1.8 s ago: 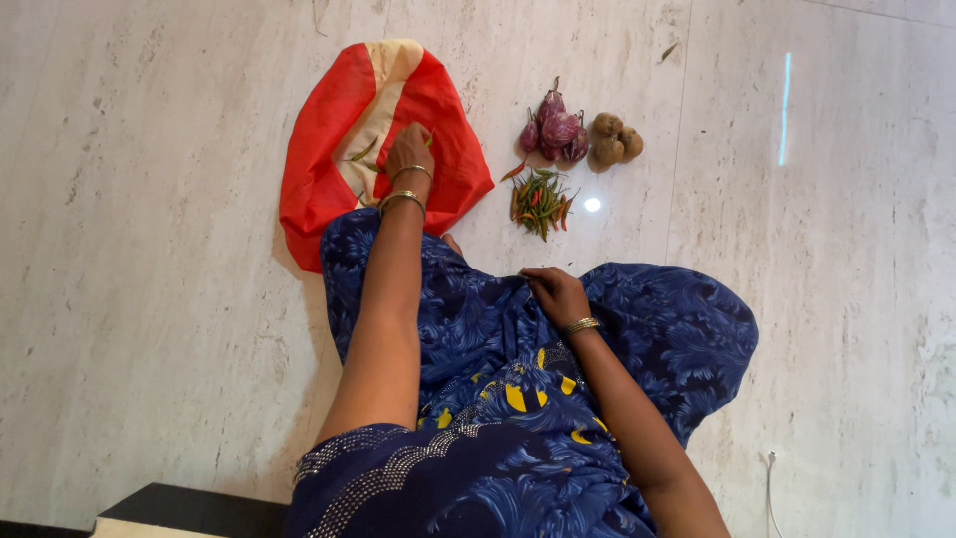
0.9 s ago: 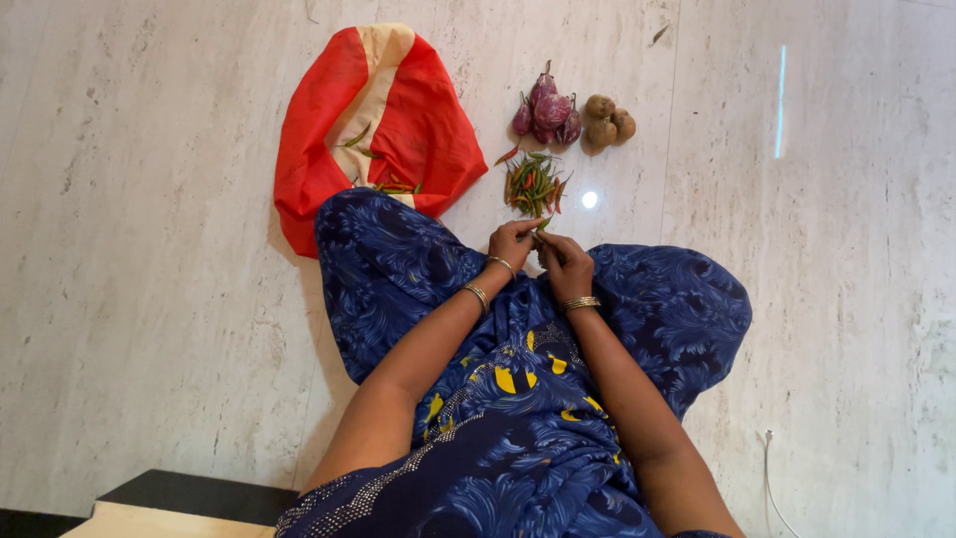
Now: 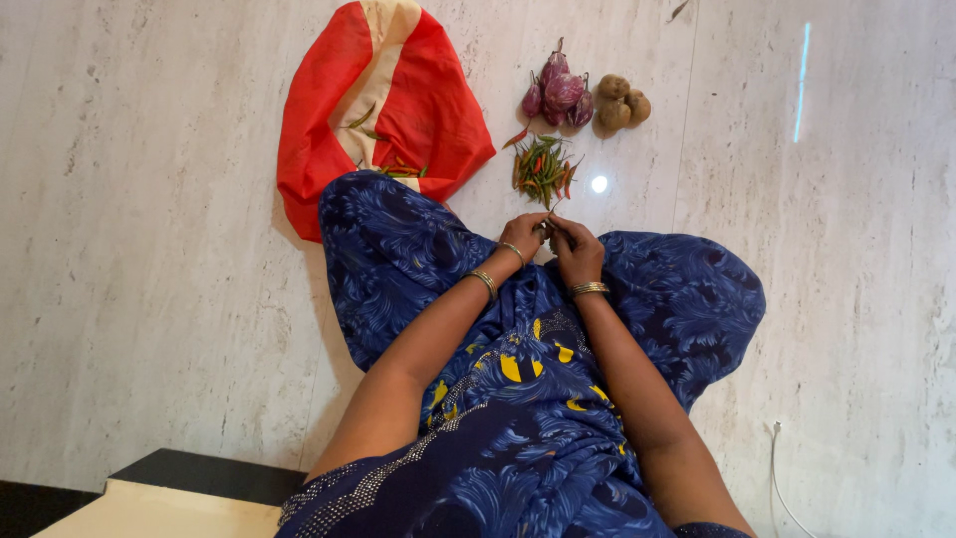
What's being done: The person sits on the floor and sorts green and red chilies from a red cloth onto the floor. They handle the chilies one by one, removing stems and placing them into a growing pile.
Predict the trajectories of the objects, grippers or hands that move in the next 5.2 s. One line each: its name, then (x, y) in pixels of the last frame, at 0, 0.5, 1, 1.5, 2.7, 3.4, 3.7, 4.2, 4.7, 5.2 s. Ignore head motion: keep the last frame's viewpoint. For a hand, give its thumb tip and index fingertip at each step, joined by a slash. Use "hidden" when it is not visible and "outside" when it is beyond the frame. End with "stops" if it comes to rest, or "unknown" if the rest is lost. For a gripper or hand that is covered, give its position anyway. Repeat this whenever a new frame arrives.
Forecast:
green chili: (548, 227) (544, 220) (527, 197) (509, 174) stops
small green chili: hidden hidden hidden hidden hidden (499, 149) (551, 204) (553, 208) (548, 214) (546, 194)
bunch of chili stems: hidden hidden (540, 241) hidden hidden (547, 223) (560, 216) (558, 221) (551, 225) (540, 228)
left hand: (542, 229)/(549, 214) (536, 220)/(534, 208) (531, 173)/(539, 166) (387, 114)/(384, 104) (404, 154)/(393, 141) (500, 155)/(503, 141) (546, 210)/(551, 198) (545, 210)/(552, 202) (543, 210)/(548, 203) (544, 198)/(545, 194)
right hand: (557, 231)/(555, 215) (552, 239)/(548, 225) (546, 246)/(541, 233) (540, 253)/(532, 239) (534, 255)/(524, 241) (555, 228)/(552, 212) (566, 219)/(567, 203) (564, 223)/(563, 208) (554, 225)/(554, 214) (548, 235)/(543, 223)

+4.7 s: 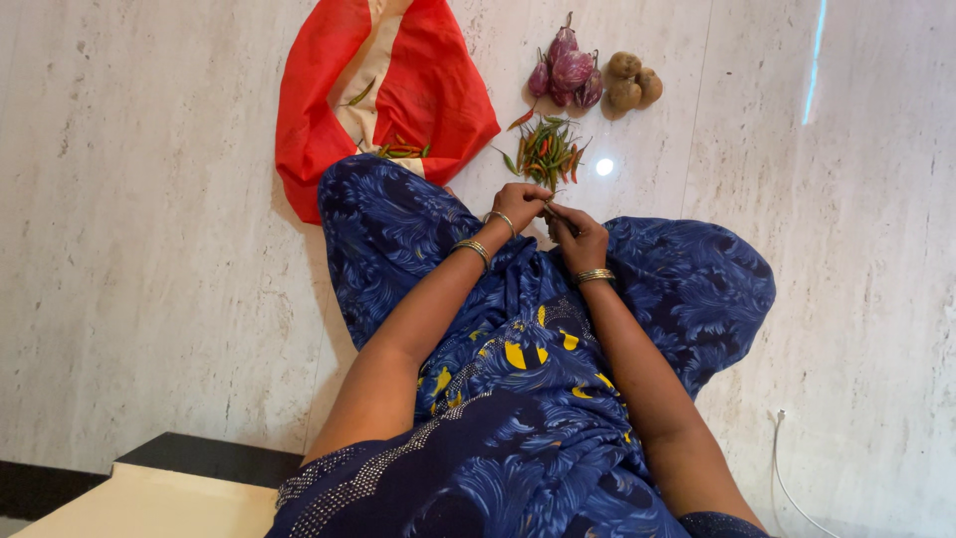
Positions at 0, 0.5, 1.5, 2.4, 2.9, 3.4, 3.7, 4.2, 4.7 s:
small green chili: (548, 205) (546, 184) hidden hidden hidden hidden hidden hidden hidden
bunch of chili stems: (551, 217) (540, 220) (536, 232) hidden hidden hidden hidden hidden (553, 214)
left hand: (543, 201)/(548, 194) (545, 188)/(545, 185) (385, 123)/(371, 121) (417, 140)/(396, 126) (381, 97)/(377, 91) (417, 134)/(412, 119) (419, 129)/(421, 128) (427, 103)/(420, 90) (522, 174)/(518, 160)
right hand: (554, 217)/(554, 205) (547, 227)/(543, 214) (542, 242)/(538, 228) (538, 245)/(534, 231) (535, 246)/(530, 231) (535, 245)/(530, 232) (535, 245)/(531, 232) (539, 243)/(534, 228) (559, 225)/(558, 203)

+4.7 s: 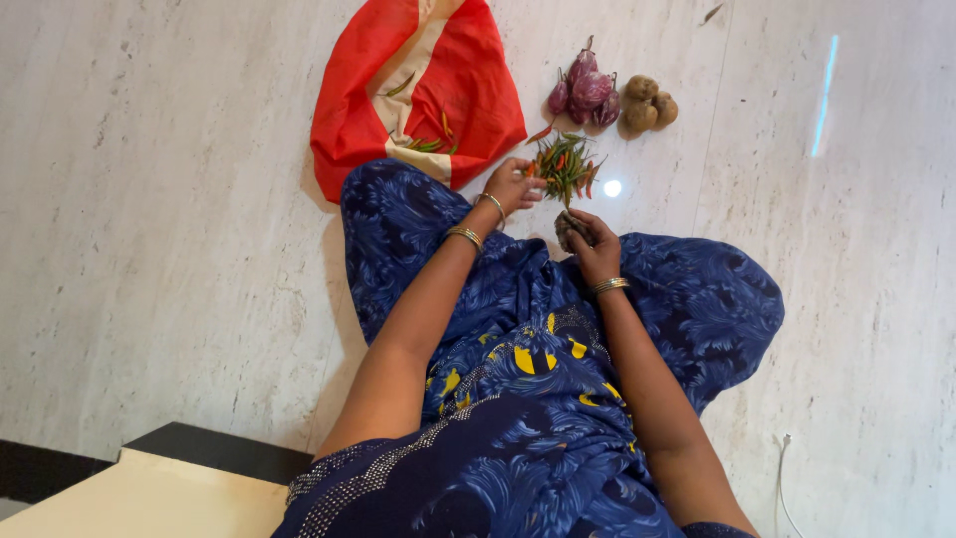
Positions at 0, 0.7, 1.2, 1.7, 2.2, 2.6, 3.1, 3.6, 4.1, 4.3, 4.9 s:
orange-red chili: (535, 173) (564, 201) (568, 203) (566, 203) (563, 159) stops
thin chili: hidden hidden hidden hidden hidden hidden hidden hidden hidden (533, 178) (564, 208)
bunch of chili stems: (565, 221) (563, 224) (566, 226) (560, 227) (557, 227) (551, 231) (546, 236) (544, 234) (571, 222) stops
left hand: (535, 181)/(531, 167) (550, 217)/(559, 194) (555, 221)/(563, 199) (548, 216)/(554, 200) (548, 184)/(564, 175) (438, 120)/(439, 121) (434, 159)/(428, 142) (431, 127)/(428, 126) (481, 134)/(480, 116) (533, 185)/(539, 168) (568, 221)/(570, 199)
right hand: (570, 232)/(571, 210) (566, 226)/(565, 213) (569, 228)/(569, 214) (565, 231)/(562, 218) (563, 235)/(559, 220) (559, 239)/(554, 225) (553, 240)/(548, 227) (553, 241)/(547, 227) (578, 229)/(573, 214) stops

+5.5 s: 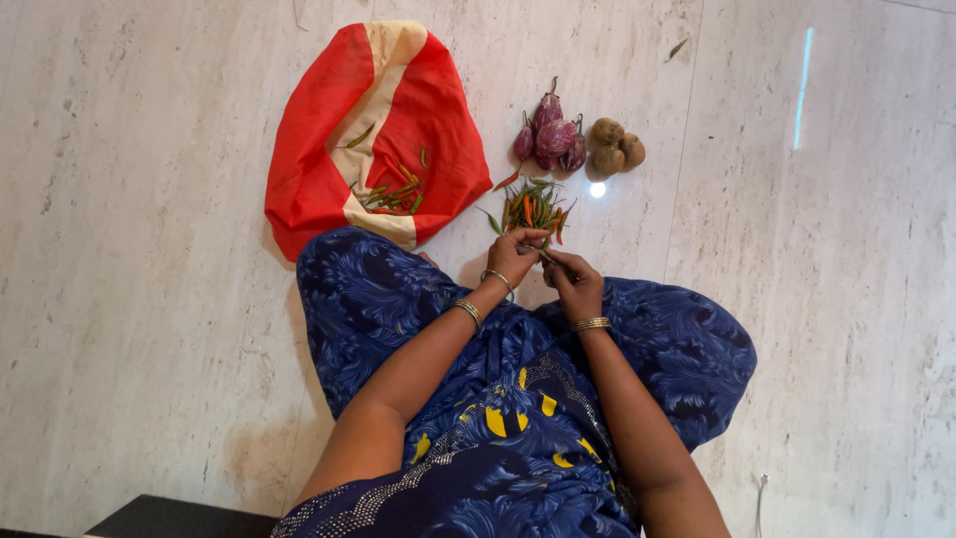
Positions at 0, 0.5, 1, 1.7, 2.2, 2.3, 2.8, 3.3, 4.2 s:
thin chili: (538, 245) (544, 251) (527, 216) hidden hidden hidden hidden hidden hidden
left hand: (541, 252)/(546, 233) (547, 245)/(544, 246) (527, 219)/(524, 205) (526, 221)/(523, 209) (393, 186)/(390, 180) (402, 187)/(399, 182) (422, 174)/(416, 160) (540, 262)/(546, 245) (534, 265)/(539, 247)

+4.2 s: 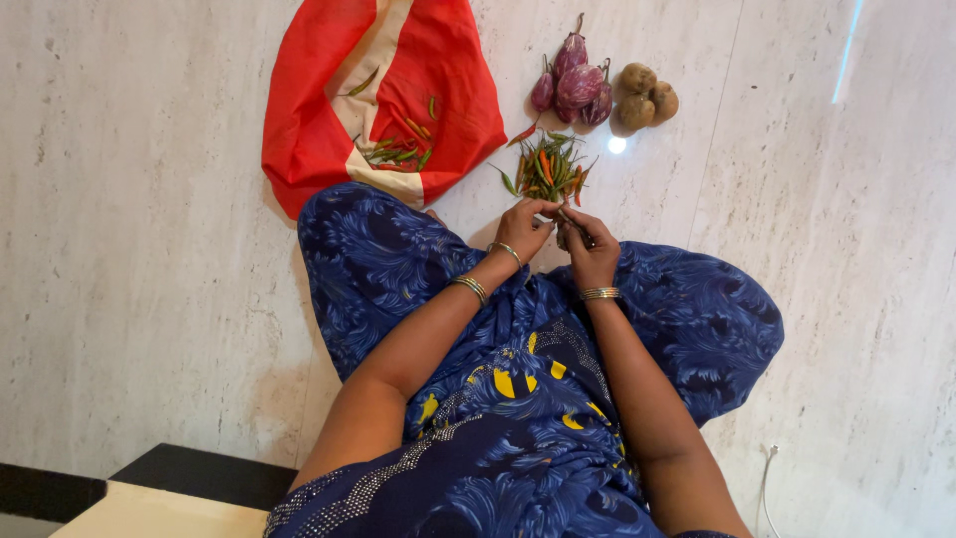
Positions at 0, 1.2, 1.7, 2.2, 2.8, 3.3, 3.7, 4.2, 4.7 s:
small chili: (556, 211) (549, 192) hidden hidden hidden hidden hidden hidden hidden
light green chili: hidden hidden hidden hidden (500, 158) (553, 213) (561, 207) (558, 208) (552, 212)
left hand: (550, 223)/(557, 204) (543, 190)/(547, 176) (422, 119)/(417, 113) (418, 175)/(409, 153) (503, 171)/(502, 164) (547, 223)/(561, 204) (550, 221)/(560, 204) (553, 214)/(550, 204) (548, 216)/(545, 210)
right hand: (568, 224)/(569, 210) (560, 226)/(557, 213) (565, 231)/(562, 216) (563, 231)/(559, 218) (563, 229)/(561, 214) (563, 230)/(563, 216) (565, 228)/(564, 216) (571, 223)/(571, 212) (553, 235)/(551, 222)

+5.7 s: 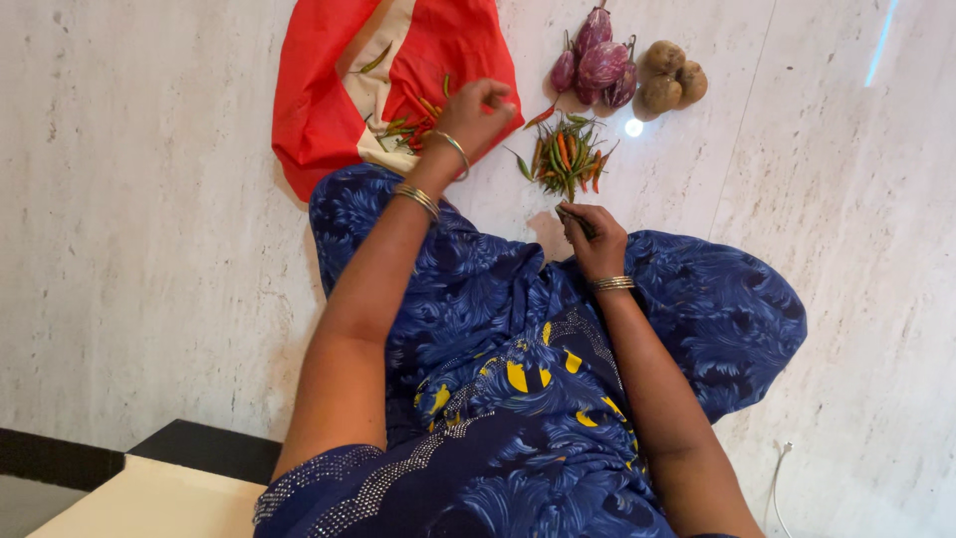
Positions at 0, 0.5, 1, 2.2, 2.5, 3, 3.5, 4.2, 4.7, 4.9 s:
small reddish chili: hidden hidden hidden (557, 200) (565, 205) (561, 200) (552, 186) (536, 161) hidden hidden
bunch of chili stems: (563, 214) (561, 217) (563, 215) (566, 214) (576, 211) (568, 217) (551, 221) (545, 229) stops
left hand: (511, 108)/(503, 92) (426, 148)/(426, 135) (448, 114)/(445, 92) (557, 208)/(565, 185) (564, 214)/(568, 194) (562, 197)/(562, 188) (554, 189)/(555, 178) (530, 157)/(532, 148) (496, 98)/(493, 85) (422, 85)/(416, 76)
right hand: (568, 219)/(565, 205) (566, 222)/(564, 210) (567, 220)/(566, 207) (569, 218)/(570, 206) (579, 214)/(581, 201) (570, 217)/(571, 204) (558, 228)/(553, 215) (551, 234)/(545, 221) stops

